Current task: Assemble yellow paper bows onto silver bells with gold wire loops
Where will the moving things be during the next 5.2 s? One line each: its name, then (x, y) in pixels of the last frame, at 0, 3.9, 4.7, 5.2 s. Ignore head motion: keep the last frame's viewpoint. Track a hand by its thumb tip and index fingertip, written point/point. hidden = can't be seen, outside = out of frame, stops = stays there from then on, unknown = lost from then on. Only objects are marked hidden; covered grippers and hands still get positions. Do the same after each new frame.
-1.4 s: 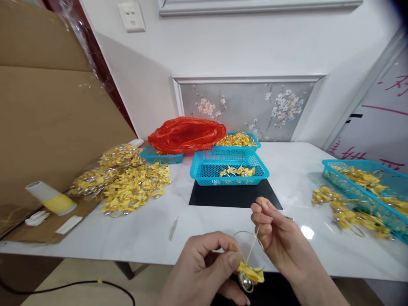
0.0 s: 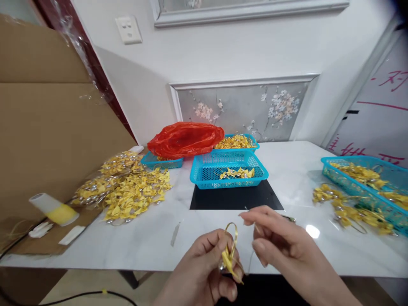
yellow bow with silver bell and gold loop: (228, 261) (227, 255) (232, 246) (228, 251)
right hand: (248, 237)/(239, 225) (249, 247)/(241, 262) (243, 249)/(231, 243) (247, 246)/(233, 253)

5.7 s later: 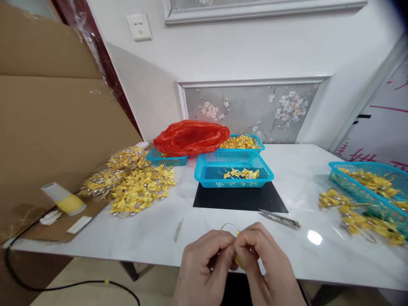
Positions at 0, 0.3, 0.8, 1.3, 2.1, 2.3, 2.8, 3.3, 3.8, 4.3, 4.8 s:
yellow bow with silver bell and gold loop: (238, 253) (240, 247) (242, 247) (238, 247) (234, 234) (230, 231) (220, 226) (232, 227) (241, 235) (242, 237) (243, 239)
metal thread snips: (280, 219) (280, 219) (280, 219) (280, 219) (280, 219) (280, 219) (280, 219) (275, 212) (271, 244) (262, 236) (259, 238)
sewing needle with thread: hidden hidden hidden hidden (248, 249) (256, 241) (273, 238) hidden hidden hidden hidden
left hand: (234, 245)/(241, 267) (232, 245)/(240, 265) (229, 253)/(246, 258) (223, 233)/(225, 254) (232, 230)/(222, 229) (228, 228)/(218, 226) (216, 223)/(210, 229) (229, 232)/(236, 225) (236, 237)/(242, 229) (239, 241)/(243, 237) (240, 242)/(245, 239)
right hand: (240, 245)/(237, 262) (263, 235)/(261, 253) (272, 241)/(267, 255) (265, 247)/(258, 255) (261, 246)/(260, 261) (271, 244)/(267, 255) (285, 236)/(281, 245) (278, 212)/(275, 216) (269, 244)/(257, 227) (266, 235)/(256, 225) (262, 234)/(251, 227)

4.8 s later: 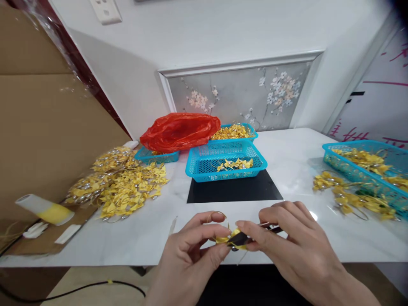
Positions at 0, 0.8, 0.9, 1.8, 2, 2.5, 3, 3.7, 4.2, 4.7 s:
yellow bow with silver bell and gold loop: (232, 238) (235, 188) (236, 186) (241, 183) (234, 182) (233, 186) (230, 196) (222, 196) (230, 203) (229, 211)
metal thread snips: (249, 235) (254, 183) (254, 181) (258, 176) (260, 173) (267, 191) (279, 194) stops
left hand: (229, 241)/(234, 237) (233, 192)/(237, 188) (234, 190)/(237, 185) (238, 185)/(242, 179) (230, 184)/(230, 174) (227, 188)/(235, 193) (217, 200)/(224, 193) (214, 202)/(220, 185) (220, 209)/(229, 204) (233, 213)/(238, 205)
right hand: (253, 230)/(240, 224) (253, 185)/(245, 179) (255, 183)/(246, 178) (255, 178)/(247, 177) (261, 178)/(253, 169) (267, 194)/(261, 188) (241, 196)/(236, 203) (222, 214)/(220, 208) (239, 200)/(232, 194) (238, 210)/(236, 222)

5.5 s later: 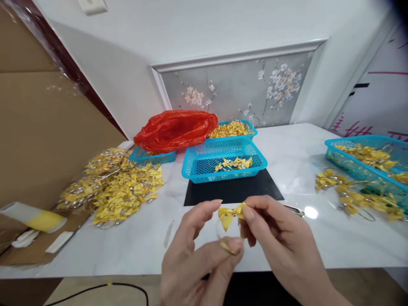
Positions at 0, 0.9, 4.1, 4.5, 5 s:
yellow bow with silver bell and gold loop: (232, 214) (219, 243) hidden hidden hidden
sewing needle with thread: (239, 219) (239, 219) (239, 219) (243, 217) (246, 214)
left hand: (225, 245)/(240, 248) (217, 240)/(213, 232) (169, 158)/(169, 154) (190, 219)/(198, 219) (48, 256)/(60, 241)
right hand: (247, 210)/(240, 220) (238, 236)/(235, 248) (271, 211)/(266, 223) (247, 216)/(238, 221) (248, 212)/(249, 219)

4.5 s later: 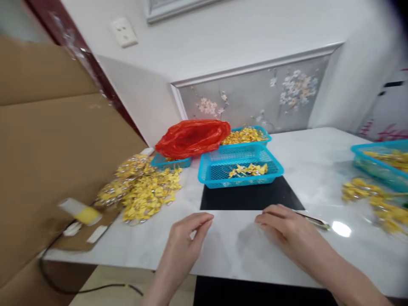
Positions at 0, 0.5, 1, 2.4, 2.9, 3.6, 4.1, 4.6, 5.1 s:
yellow bow with silver bell and gold loop: hidden hidden hidden hidden hidden (232, 170) (232, 170) (223, 155) (257, 228)
sewing needle with thread: (262, 222) (263, 220) (248, 219) (243, 233) hidden hidden hidden hidden hidden
left hand: (209, 220)/(216, 220) (96, 241)/(103, 230) (93, 243)/(93, 237) (207, 258)/(215, 266) (252, 286)/(253, 297) (234, 249)/(217, 253) (233, 162)/(231, 159) (229, 147)/(226, 146) (242, 212)/(242, 228)
right hand: (265, 222)/(256, 226) (266, 218)/(267, 225) (255, 216)/(251, 218) (250, 240)/(244, 220) unknown

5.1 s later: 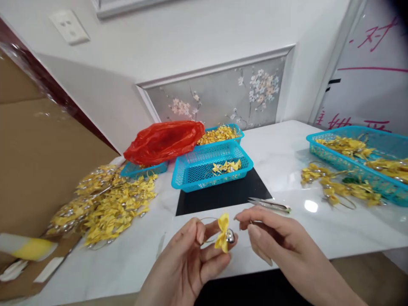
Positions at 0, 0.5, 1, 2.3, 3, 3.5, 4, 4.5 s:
yellow bow with silver bell and gold loop: (224, 233) (219, 242) (228, 254) (208, 245) (217, 251) (216, 257) (208, 251) (218, 250)
left hand: (204, 220)/(203, 238) (199, 243)/(200, 268) (212, 251)/(215, 242) (182, 238)/(195, 242) (204, 254)/(208, 270) (203, 243)/(196, 241) (193, 248)/(189, 245) (206, 257)/(206, 252)
right hand: (249, 225)/(237, 226) (230, 247)/(217, 244) (220, 240)/(221, 256) (212, 240)/(213, 256) (202, 230)/(214, 251) (202, 237)/(210, 258) (213, 232)/(216, 248) (216, 244)/(217, 268)

